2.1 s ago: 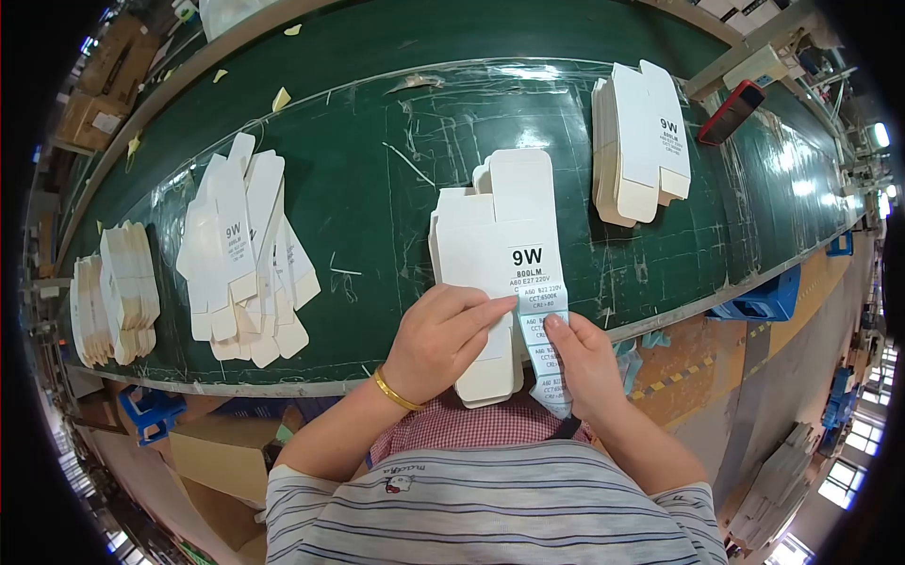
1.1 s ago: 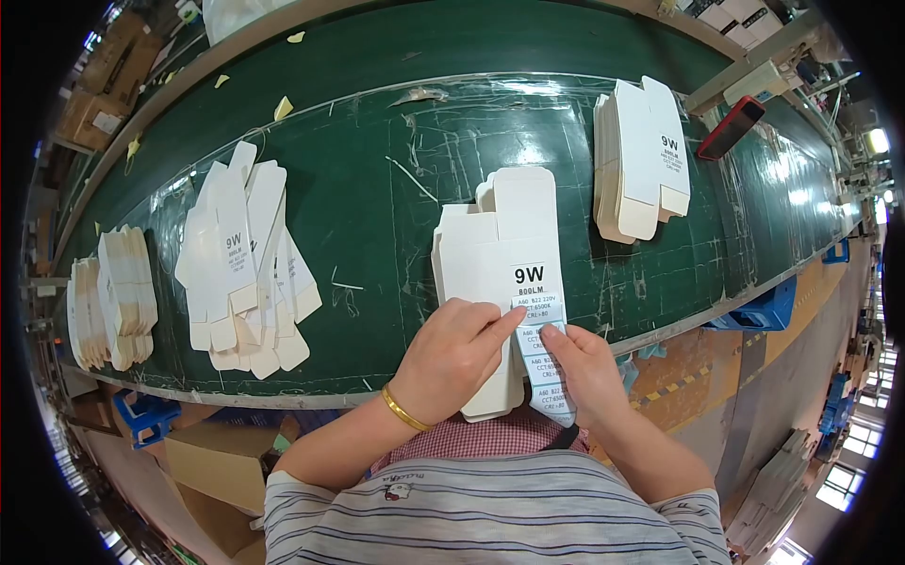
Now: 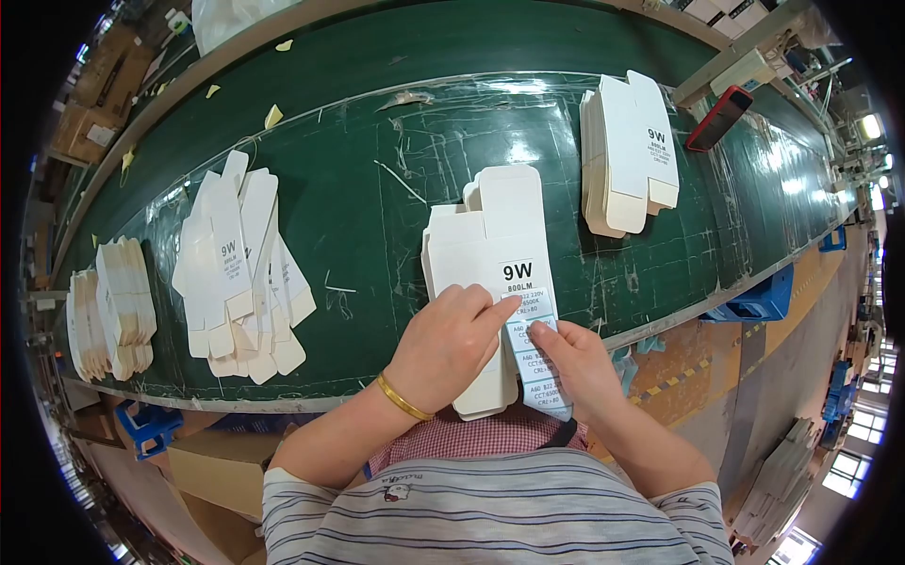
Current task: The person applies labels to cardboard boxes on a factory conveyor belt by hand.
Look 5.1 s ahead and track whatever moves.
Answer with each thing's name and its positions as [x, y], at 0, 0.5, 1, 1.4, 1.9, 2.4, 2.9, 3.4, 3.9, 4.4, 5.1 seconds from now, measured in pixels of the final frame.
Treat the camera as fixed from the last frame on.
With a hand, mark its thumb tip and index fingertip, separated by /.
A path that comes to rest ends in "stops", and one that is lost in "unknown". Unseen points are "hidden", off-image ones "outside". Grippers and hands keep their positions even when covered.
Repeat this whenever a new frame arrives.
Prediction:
blue label backing strip: [537, 364] [531, 413] [547, 422] [554, 418] [535, 437] [555, 426] [541, 393] [544, 360] [538, 355] [538, 354] [536, 392]
flat white 9W box: [491, 280] [491, 280] [494, 269] [459, 280] [249, 268] stops
left hand: [491, 331]/[513, 302] [486, 339]/[514, 316] [529, 336]/[531, 304] [437, 367]/[440, 371] [499, 448]/[508, 414] [534, 435]/[544, 414] [517, 385]/[525, 363] [475, 343]/[501, 316] [479, 335]/[506, 303] [484, 331]/[505, 301] [484, 328]/[512, 302]
right hand: [537, 330]/[521, 336] [544, 409]/[539, 412] [556, 423]/[552, 426] [563, 426]/[556, 424] [548, 438]/[549, 420] [555, 421]/[561, 413] [546, 394]/[540, 377] [541, 323]/[523, 329] [539, 318]/[521, 326] [538, 319]/[520, 326] [541, 398]/[530, 397]

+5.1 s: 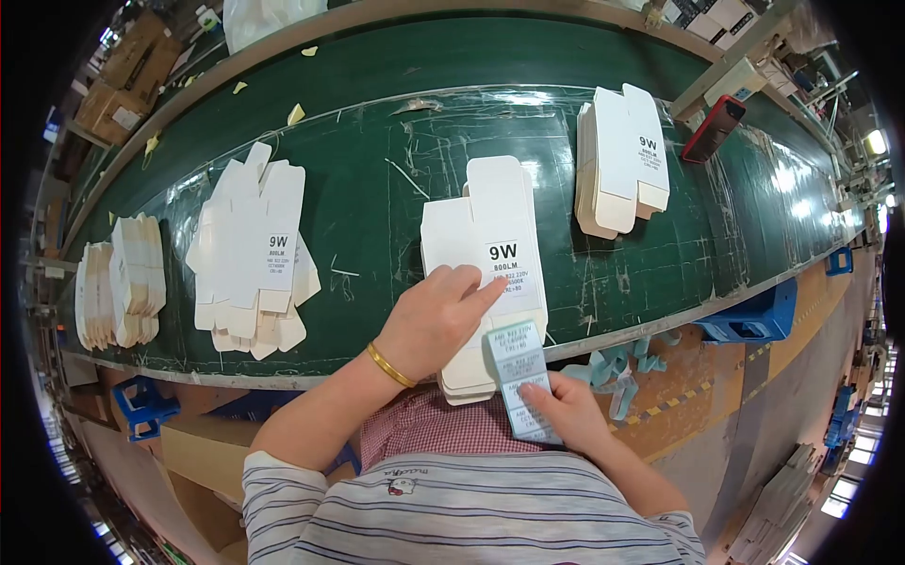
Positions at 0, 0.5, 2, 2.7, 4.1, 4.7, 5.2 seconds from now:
blue label backing strip: [523, 381] [542, 410] [536, 390] [529, 339] [524, 336] [524, 402] [538, 407]
flat white 9W box: [482, 266] [485, 264] [239, 237] stops
left hand: [473, 310]/[500, 286] [514, 319]/[514, 299] [512, 374]/[524, 354] [469, 317]/[491, 290] [476, 308]/[496, 277] [499, 307]/[518, 275] [470, 316]/[464, 316]
right hand: [527, 387]/[517, 387] [539, 414]/[528, 412] [531, 373]/[531, 368] [527, 304]/[512, 310] [522, 306]/[512, 313] [526, 390]/[518, 388] [544, 384]/[542, 385]

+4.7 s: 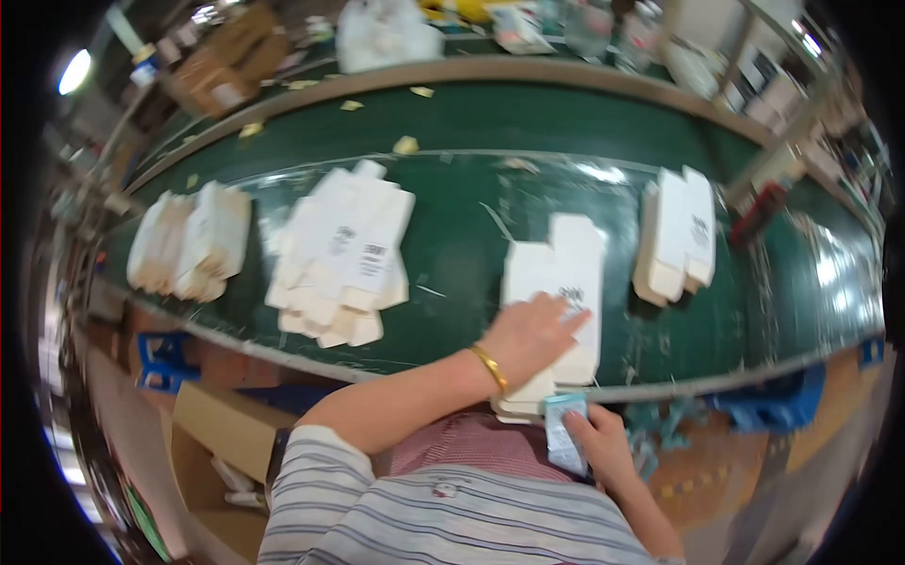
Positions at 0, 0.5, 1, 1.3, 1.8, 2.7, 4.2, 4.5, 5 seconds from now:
blue label backing strip: [564, 431] [576, 436] [542, 466] [554, 448] [575, 425] [583, 375] [577, 372] [566, 412] [567, 442]
flat white 9W box: [553, 301] [548, 304] [545, 310] [305, 223] stops
left hand: [562, 341]/[582, 317] [540, 342]/[536, 341] [457, 397]/[468, 367] [536, 432]/[551, 413] [558, 412]/[569, 392] [539, 338]/[556, 321] [544, 337]/[567, 317] [544, 345]/[570, 328] [570, 356]/[573, 342]
right hand: [568, 419]/[560, 419] [585, 415]/[583, 417] [493, 404]/[486, 399] [557, 433]/[557, 413] [580, 403]/[580, 409] [590, 340]/[574, 350] [580, 341]/[568, 352] [569, 403]/[561, 404] [569, 434]/[559, 427]

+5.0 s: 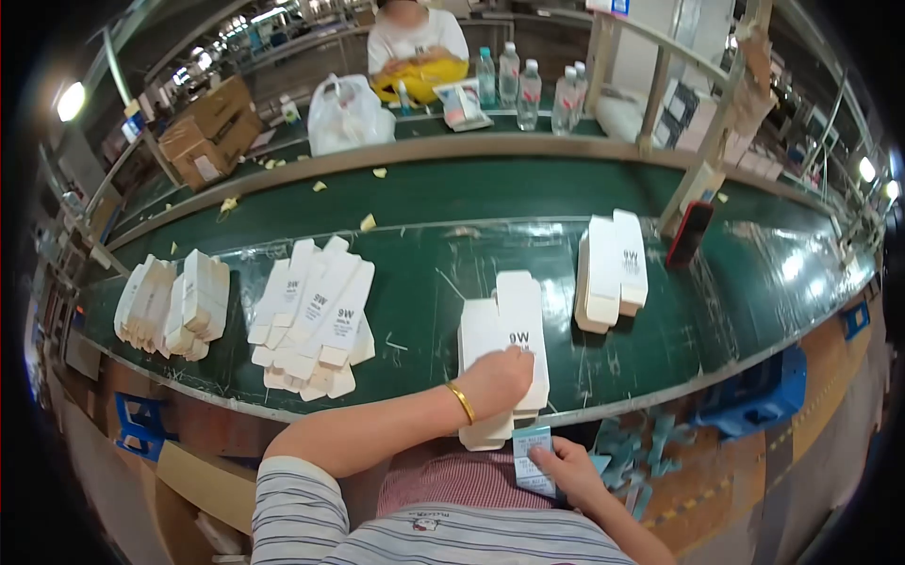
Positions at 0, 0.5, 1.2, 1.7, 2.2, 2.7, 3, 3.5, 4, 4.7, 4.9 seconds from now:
blue label backing strip: [533, 460] [533, 443] [526, 430] [522, 421] [531, 408] [529, 406] [529, 406] [530, 409] [533, 451] [537, 456] [525, 455]
flat white 9W box: [502, 347] [332, 303] [306, 318] [306, 318] [306, 318] [306, 318] [306, 318] [306, 318] [306, 318] [306, 318] hidden
flat white 9W box: hidden [505, 356] [505, 356] [505, 356] [505, 356] [505, 356] [505, 356] [505, 356] [505, 356] [415, 314] [305, 315]
left hand: [521, 384]/[522, 371] [356, 353]/[353, 351] [512, 427]/[523, 405] [510, 397]/[517, 382] [488, 381]/[507, 364] [489, 381]/[509, 363] [490, 381]/[510, 361] [496, 379]/[516, 360] [507, 390]/[525, 375] [397, 368]/[405, 362] [350, 363]/[349, 359]
right hand: [533, 451]/[524, 449] [534, 441]/[529, 437] [527, 432]/[527, 424] [529, 413]/[527, 417] [533, 381]/[524, 389] [532, 381]/[522, 388] [533, 381]/[522, 389] [532, 389]/[524, 398] [537, 441]/[531, 447] [539, 444]/[533, 445] [529, 447]/[525, 447]

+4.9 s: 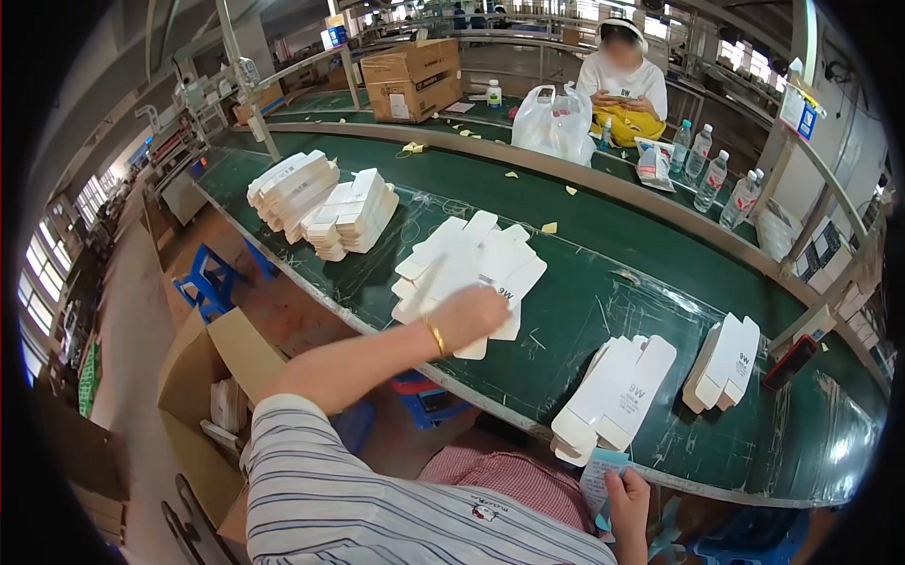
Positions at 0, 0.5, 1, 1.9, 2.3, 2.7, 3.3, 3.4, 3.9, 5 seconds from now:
blue label backing strip: [601, 480] [607, 479] [619, 464] [620, 450] [618, 452] [628, 446] [617, 445] [617, 445] [618, 444] [611, 455]
flat white 9W box: [467, 275] [452, 261] stops
left hand: [507, 334]/[509, 331] [601, 468]/[620, 456] [621, 441]/[629, 435] [622, 420]/[631, 412] [609, 398]/[624, 384] [587, 412]/[599, 403] [601, 406]/[623, 400] [601, 405]/[623, 400] [604, 405]/[627, 399] [610, 406]/[631, 402]
right hand: [610, 474]/[603, 474] [609, 477]/[613, 467] [626, 453]/[623, 461] [628, 436]/[618, 444] [631, 437]/[620, 447] [639, 432]/[627, 439] [634, 423]/[620, 428] [634, 422]/[620, 429] [635, 421]/[620, 428] [620, 448]/[609, 455]

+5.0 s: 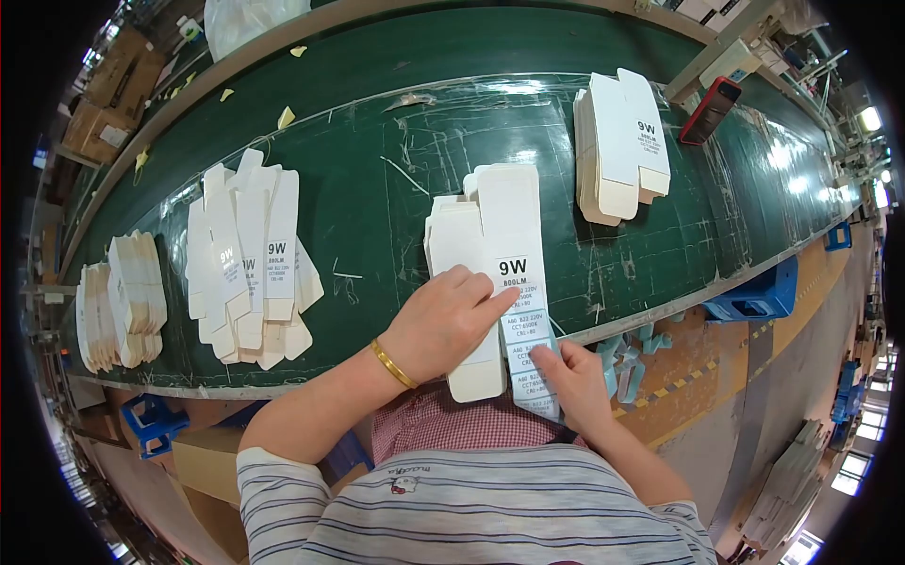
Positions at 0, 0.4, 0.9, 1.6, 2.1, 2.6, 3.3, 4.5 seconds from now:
blue label backing strip: [530, 362] [533, 403] [533, 413] [554, 400] [543, 384] [533, 363] stops
flat white 9W box: [488, 278] [488, 278] [461, 283] [222, 241] stops
left hand: [484, 317]/[511, 295] [515, 339]/[532, 302] [450, 365]/[463, 352] [522, 406]/[533, 380] [519, 377]/[527, 362] [477, 329]/[491, 302] [472, 328]/[501, 300] [484, 322]/[511, 293]
right hand: [536, 352]/[529, 358] [544, 394]/[536, 396] [540, 404]/[534, 401] [547, 406]/[557, 364] [545, 375]/[550, 376] [537, 334]/[520, 336] [532, 315]/[515, 323] [528, 333]/[517, 337]

